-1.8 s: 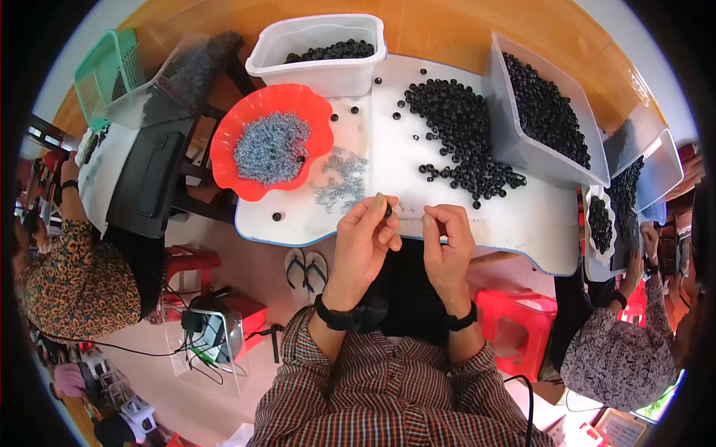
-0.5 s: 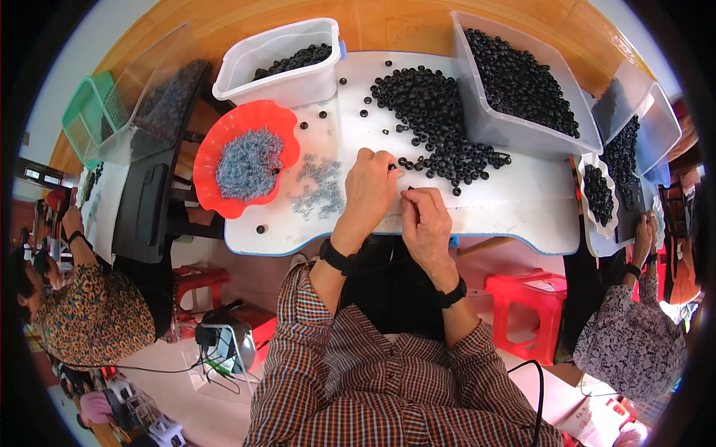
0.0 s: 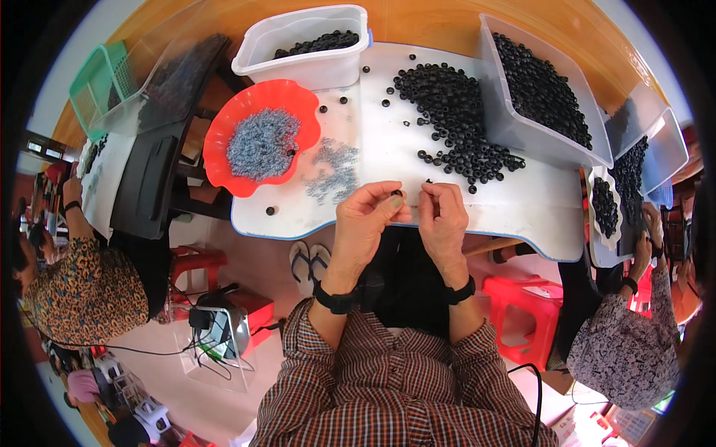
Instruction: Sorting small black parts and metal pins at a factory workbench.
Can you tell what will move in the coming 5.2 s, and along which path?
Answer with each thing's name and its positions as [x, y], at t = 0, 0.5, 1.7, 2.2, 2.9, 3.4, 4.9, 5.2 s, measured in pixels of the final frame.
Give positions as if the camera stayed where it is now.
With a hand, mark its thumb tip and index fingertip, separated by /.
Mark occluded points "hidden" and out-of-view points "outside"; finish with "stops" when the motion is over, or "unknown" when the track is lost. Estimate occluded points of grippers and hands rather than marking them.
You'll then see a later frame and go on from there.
round black plastic part: [396, 194] [381, 219] [346, 225] [358, 227] [372, 228] [376, 230] [407, 216] [407, 216]
small black plastic insert: [428, 181] [428, 181] [428, 181] [428, 181] [428, 181] [429, 181] [411, 214] [411, 214]
left hand: [396, 200]/[397, 184] [372, 220]/[383, 207] [335, 225]/[348, 211] [348, 226]/[356, 215] [361, 226]/[374, 216] [363, 228]/[376, 218] [393, 212]/[405, 204] [393, 214]/[404, 204]
right hand: [426, 194]/[429, 188] [435, 195]/[436, 188] [371, 209]/[371, 202] [370, 228]/[370, 222] [390, 226]/[395, 224] [436, 186]/[438, 178] [413, 222]/[413, 207] [412, 223]/[412, 208]

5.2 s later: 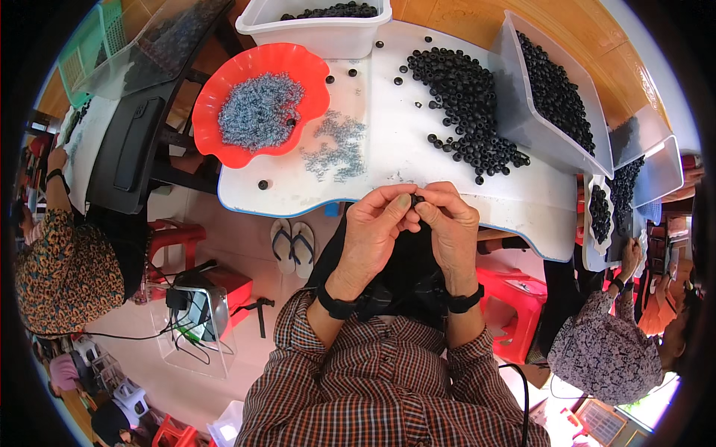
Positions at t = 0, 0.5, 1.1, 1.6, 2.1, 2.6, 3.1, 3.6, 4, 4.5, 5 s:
round black plastic part: [432, 137] [432, 137] [432, 137] [432, 137] [432, 137] [432, 137] [432, 137] [429, 138] [428, 166] [374, 182] [317, 200]
left hand: [401, 198]/[412, 188] [400, 201]/[407, 187] [403, 202]/[403, 190] [401, 200]/[405, 191] [367, 73]/[380, 80] [392, 39]/[394, 49] [410, 112]/[410, 105] [422, 144]/[424, 131] [424, 172]/[424, 164] [381, 197]/[388, 191] [308, 197]/[321, 191]
right hand: [418, 208]/[420, 192] [417, 209]/[419, 195] [411, 213]/[412, 202] [415, 211]/[417, 190] [432, 188]/[431, 177] [431, 188]/[430, 178] [428, 190]/[428, 179] [428, 190]/[427, 180] [430, 188]/[431, 176] [400, 200]/[394, 190] [344, 190]/[344, 180]

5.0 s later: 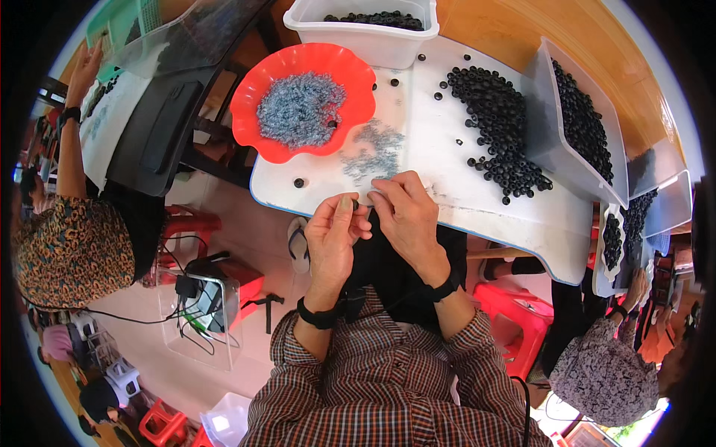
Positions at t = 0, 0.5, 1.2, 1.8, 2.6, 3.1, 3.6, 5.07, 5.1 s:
round black plastic part: [355, 205] [352, 204] [379, 202] [403, 205] [415, 207] [415, 209] [428, 203] stops
small black plastic insert: [459, 142] [459, 142] [459, 142] [459, 142] hidden hidden [434, 198] [436, 204] [436, 204]
left hand: [344, 200]/[356, 196] [343, 199]/[357, 194] [368, 194]/[384, 191] [393, 198]/[405, 194] [404, 198]/[418, 197] [403, 200]/[417, 198] [420, 200]/[427, 187] [418, 196]/[429, 196] [418, 196]/[429, 196]
right hand: [379, 197]/[380, 187] [381, 192]/[380, 183] [395, 204]/[394, 202] [409, 206]/[413, 205] [460, 154]/[461, 146] [455, 166]/[456, 159] [436, 200]/[438, 194] [437, 209]/[438, 195] [437, 209]/[438, 195]

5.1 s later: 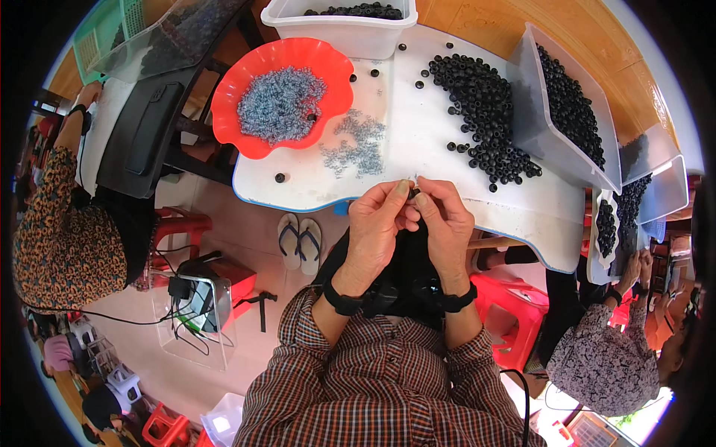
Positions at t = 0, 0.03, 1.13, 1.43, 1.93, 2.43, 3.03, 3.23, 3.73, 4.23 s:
round black plastic part: [412, 193] [412, 193] [412, 195] [411, 195] [419, 202] [423, 205] [423, 214] [419, 218] stops
small black plastic insert: [417, 191] [417, 191] [419, 195] [417, 195] hidden hidden hidden [422, 222] stops
left hand: [401, 185]/[412, 184] [400, 185]/[412, 184] [401, 189]/[416, 185] [401, 190]/[413, 185] [410, 194]/[416, 187] [416, 198]/[422, 197] [413, 210]/[422, 205] [409, 216]/[421, 208] stops

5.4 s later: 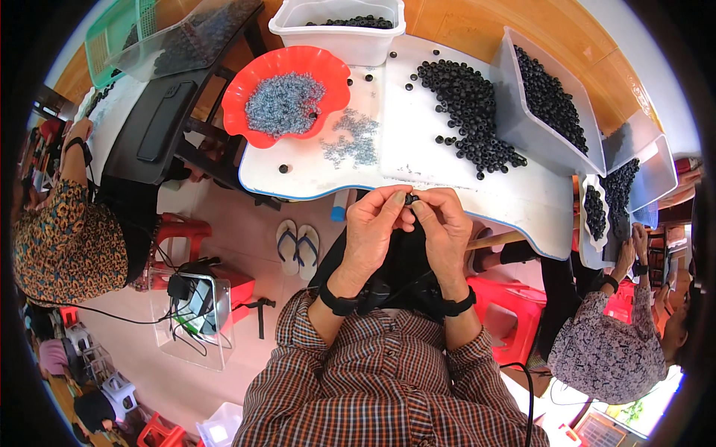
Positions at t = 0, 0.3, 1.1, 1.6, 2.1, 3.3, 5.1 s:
left hand: [398, 195]/[409, 188] [397, 197]/[407, 189] [400, 201]/[404, 193] [400, 197]/[410, 192] [400, 191]/[412, 186] [400, 183]/[421, 177] [388, 36]/[390, 40]
right hand: [417, 204]/[418, 196] [414, 206]/[415, 197] [415, 211]/[417, 206] [425, 203]/[427, 195] [430, 199]/[436, 186] [442, 193]/[422, 182] [445, 179]/[450, 178]

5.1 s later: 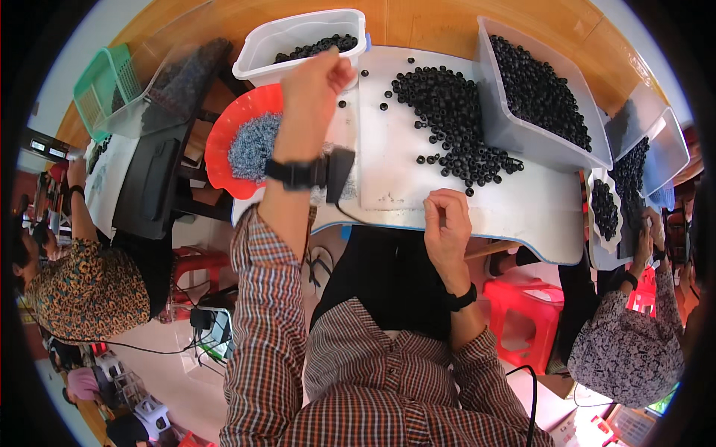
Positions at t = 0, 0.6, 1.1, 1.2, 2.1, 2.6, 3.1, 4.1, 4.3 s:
round black plastic part: [421, 160] [421, 160] [421, 160] [421, 160] [421, 160] [421, 160] [422, 161] [414, 201] [413, 203]
left hand: [346, 63]/[351, 65] [333, 192]/[332, 190] [343, 204]/[336, 202] [343, 204]/[337, 202] [345, 203]/[335, 196] [380, 216]/[382, 219] [421, 167]/[421, 157] [402, 199]/[415, 191] [402, 201]/[415, 193]
right hand: [433, 201]/[438, 200] [420, 205]/[425, 202] [390, 218]/[392, 213] [390, 218]/[392, 213] [387, 220]/[389, 215] [388, 224]/[388, 208] [437, 207]/[439, 199] [428, 211]/[428, 199] [423, 212]/[424, 200]

